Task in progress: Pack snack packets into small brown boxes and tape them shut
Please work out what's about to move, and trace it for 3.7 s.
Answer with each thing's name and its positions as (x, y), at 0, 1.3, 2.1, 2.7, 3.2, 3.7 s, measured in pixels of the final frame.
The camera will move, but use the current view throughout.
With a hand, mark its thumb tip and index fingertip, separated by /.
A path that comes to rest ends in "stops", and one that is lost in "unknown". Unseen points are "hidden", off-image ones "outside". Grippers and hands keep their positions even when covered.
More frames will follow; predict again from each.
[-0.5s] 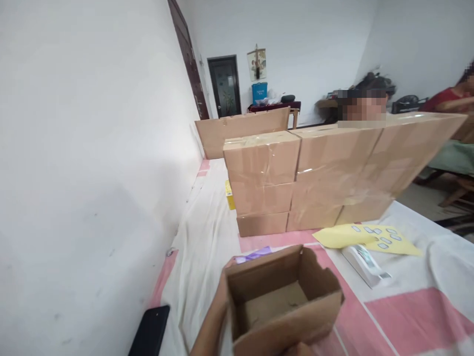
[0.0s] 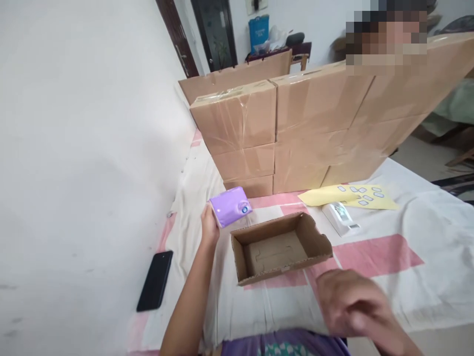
small brown cardboard box: (278, 248) (266, 249) (271, 249) (272, 248) (266, 245) (270, 247)
purple packet: hidden (258, 228) (258, 248) (269, 243) (269, 243) hidden
right hand: (340, 317)/(325, 317) (269, 246)/(246, 226) (259, 265)/(249, 248) (330, 257)/(310, 242) (307, 246)/(292, 219) (307, 242)/(293, 234)

